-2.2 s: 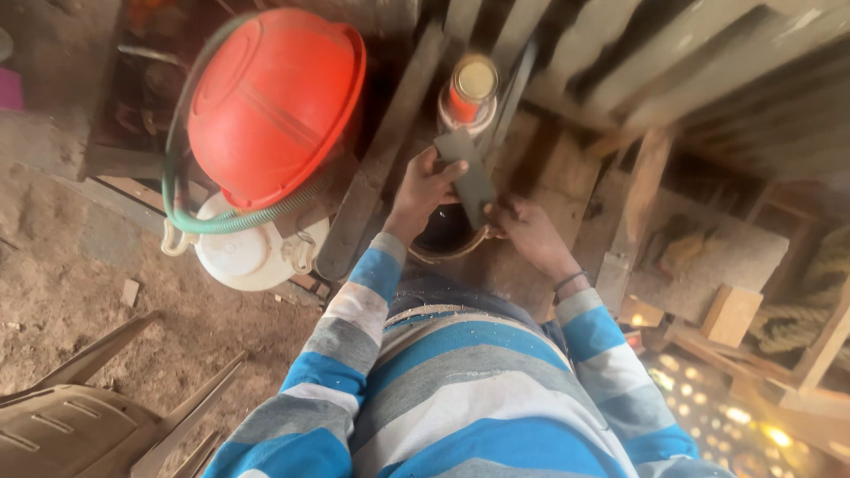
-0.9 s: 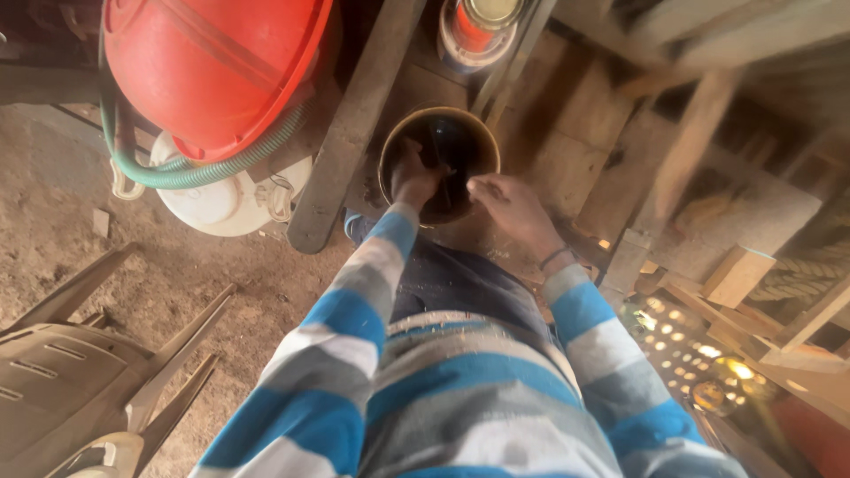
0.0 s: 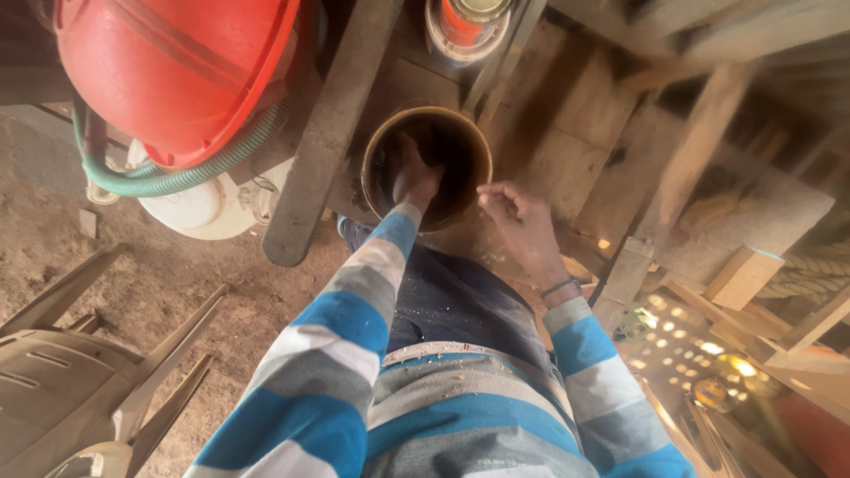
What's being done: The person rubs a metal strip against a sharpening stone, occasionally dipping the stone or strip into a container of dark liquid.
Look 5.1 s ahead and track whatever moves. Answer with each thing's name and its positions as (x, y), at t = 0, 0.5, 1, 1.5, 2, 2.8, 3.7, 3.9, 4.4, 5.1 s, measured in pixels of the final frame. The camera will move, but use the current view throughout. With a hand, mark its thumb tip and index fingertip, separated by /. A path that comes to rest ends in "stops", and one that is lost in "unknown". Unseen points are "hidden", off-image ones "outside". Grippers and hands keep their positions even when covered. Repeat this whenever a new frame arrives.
long flat metal strip: (511, 60) (511, 60) (511, 60) (511, 60) (511, 60) (511, 60) (511, 60) (511, 60) (511, 60) (635, 114)
left hand: (443, 167)/(401, 128) (436, 157)/(408, 109) (437, 167)/(405, 120) (434, 171)/(401, 122) (431, 150)/(414, 97) (434, 170)/(405, 119) (422, 188)/(397, 142) (425, 202)/(398, 155) (423, 202)/(397, 159) (431, 205)/(408, 183)
right hand: (484, 200)/(482, 192) (508, 210)/(502, 201) (498, 206)/(495, 198) (508, 210)/(506, 201) (513, 209)/(509, 200) (499, 208)/(497, 199) (510, 186)/(508, 178) (513, 147)/(510, 140) (526, 87)/(522, 76) (540, 126)/(556, 135)

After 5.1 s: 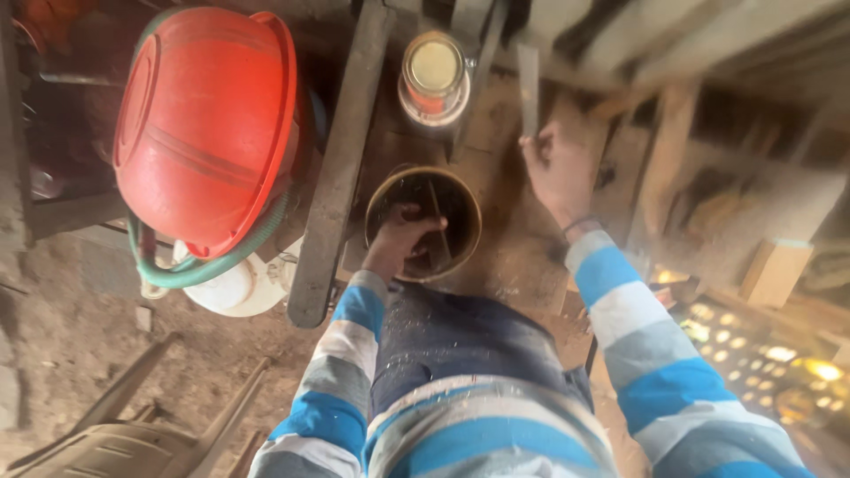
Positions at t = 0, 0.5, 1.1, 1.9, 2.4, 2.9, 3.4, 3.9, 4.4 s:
dark grey rectangular sharpening stone: (437, 226) (460, 223) (632, 256) (677, 257) (672, 245) (671, 242) (712, 259) (743, 323) (743, 323)
long flat metal strip: (530, 113) (706, 230) (760, 398) (815, 344) (810, 322) (849, 368) outside outside outside
left hand: (441, 224)/(419, 209) (457, 228)/(459, 206) (642, 299)/(619, 256) (688, 298)/(672, 259) (694, 280)/(658, 231) (693, 278)/(649, 231) (743, 265)/(700, 222) outside outside
right hand: (523, 137)/(540, 142) (676, 246)/(679, 242) (725, 376)/(731, 371) (787, 329)/(767, 314) (783, 328)/(767, 297) (834, 354)/(795, 315) outside/(826, 332) outside outside

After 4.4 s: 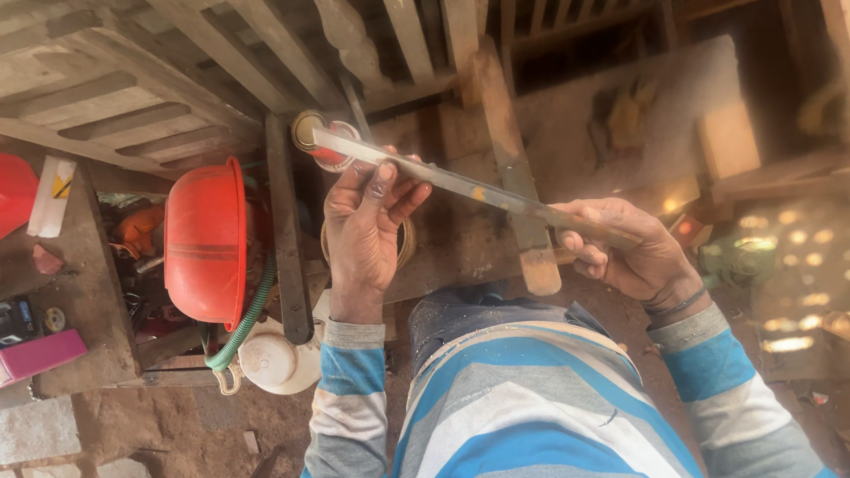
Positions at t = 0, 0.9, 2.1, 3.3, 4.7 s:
long flat metal strip: (475, 191) (459, 184) (401, 122) (398, 108) (320, 150)
left hand: (386, 172)/(390, 151) (351, 165)/(360, 143) (349, 101)/(355, 87) (355, 79)/(360, 63) (197, 160)/(192, 146)
right hand: (600, 211)/(551, 212) (570, 217)/(553, 196) (446, 144)/(394, 130) (435, 152)/(405, 146) (450, 150)/(452, 141)

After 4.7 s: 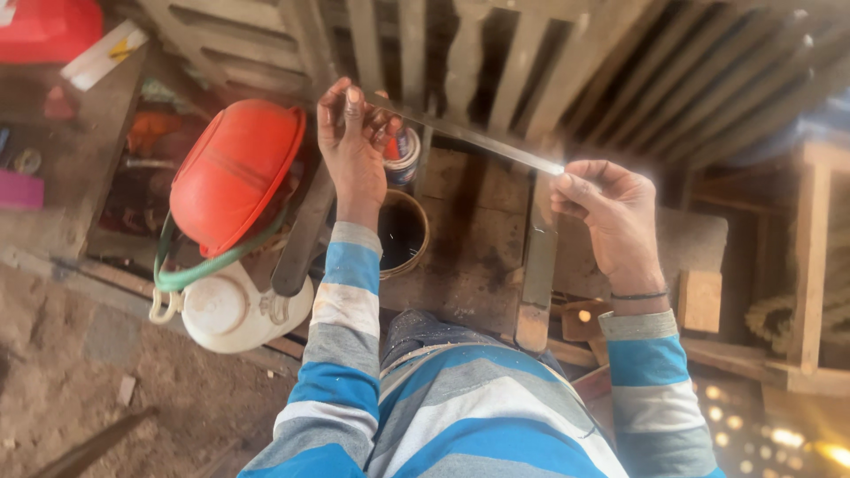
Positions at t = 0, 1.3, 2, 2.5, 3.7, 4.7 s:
long flat metal strip: (458, 133) (219, 261) (138, 332) (145, 369) (126, 313) (341, 215)
left hand: (353, 93)/(348, 82) (117, 242)/(105, 224) (1, 352)/outside outside (18, 339)/(35, 303) (260, 179)/(285, 170)
right hand: (566, 179)/(568, 173) (281, 307)/(287, 287) (191, 352)/(196, 340) (182, 374)/(191, 360) (204, 318)/(213, 316) (385, 245)/(386, 255)

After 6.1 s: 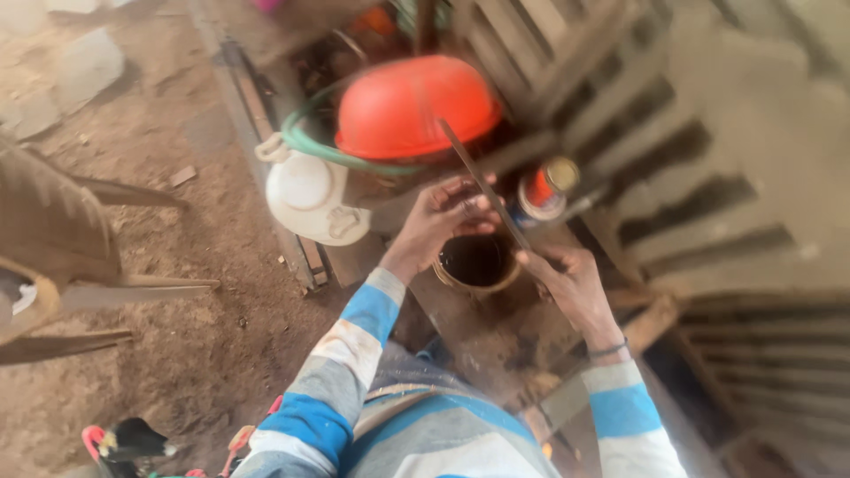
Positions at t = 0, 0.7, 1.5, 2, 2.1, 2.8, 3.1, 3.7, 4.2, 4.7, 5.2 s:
long flat metal strip: (491, 197) (338, 241) (128, 362) (99, 375) (106, 374) (28, 384) (4, 396) (25, 401) outside outside outside
left hand: (480, 200)/(491, 180) (306, 248)/(312, 223) (88, 375)/(89, 349) (43, 387)/(51, 353) (40, 387)/(48, 349) outside outside outside outside outside outside
right hand: (522, 259)/(520, 264) (409, 254)/(404, 268) (247, 373)/(231, 358) (242, 385)/(222, 366) (227, 381)/(217, 369) (119, 359)/(127, 337) (127, 374)/(109, 344) (164, 357)/(162, 333) (152, 314)/(144, 296) (60, 318)/(35, 290) outside

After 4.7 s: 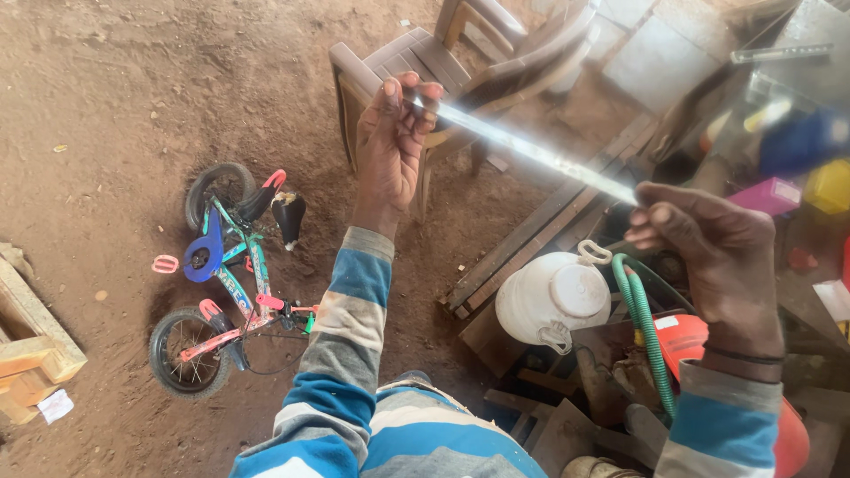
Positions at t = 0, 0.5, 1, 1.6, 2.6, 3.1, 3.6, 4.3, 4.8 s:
long flat metal strip: (534, 151) (541, 137) (548, 132) (543, 125) (524, 128) (519, 126) (518, 130) (518, 129) (527, 134)
left hand: (387, 87)/(413, 82) (386, 88)/(410, 86) (385, 85)/(404, 86) (387, 82)/(416, 83) (365, 83)/(400, 83) (358, 81)/(396, 78) (365, 84)/(393, 90) (378, 83)/(406, 93) (379, 87)/(409, 94)
right hand: (656, 213)/(649, 188) (687, 176)/(677, 170) (685, 173)/(687, 148) (707, 151)/(686, 161) (692, 157)/(673, 156) (683, 160)/(665, 155) (682, 154)/(663, 152) (679, 156)/(660, 152) (677, 157)/(663, 167)

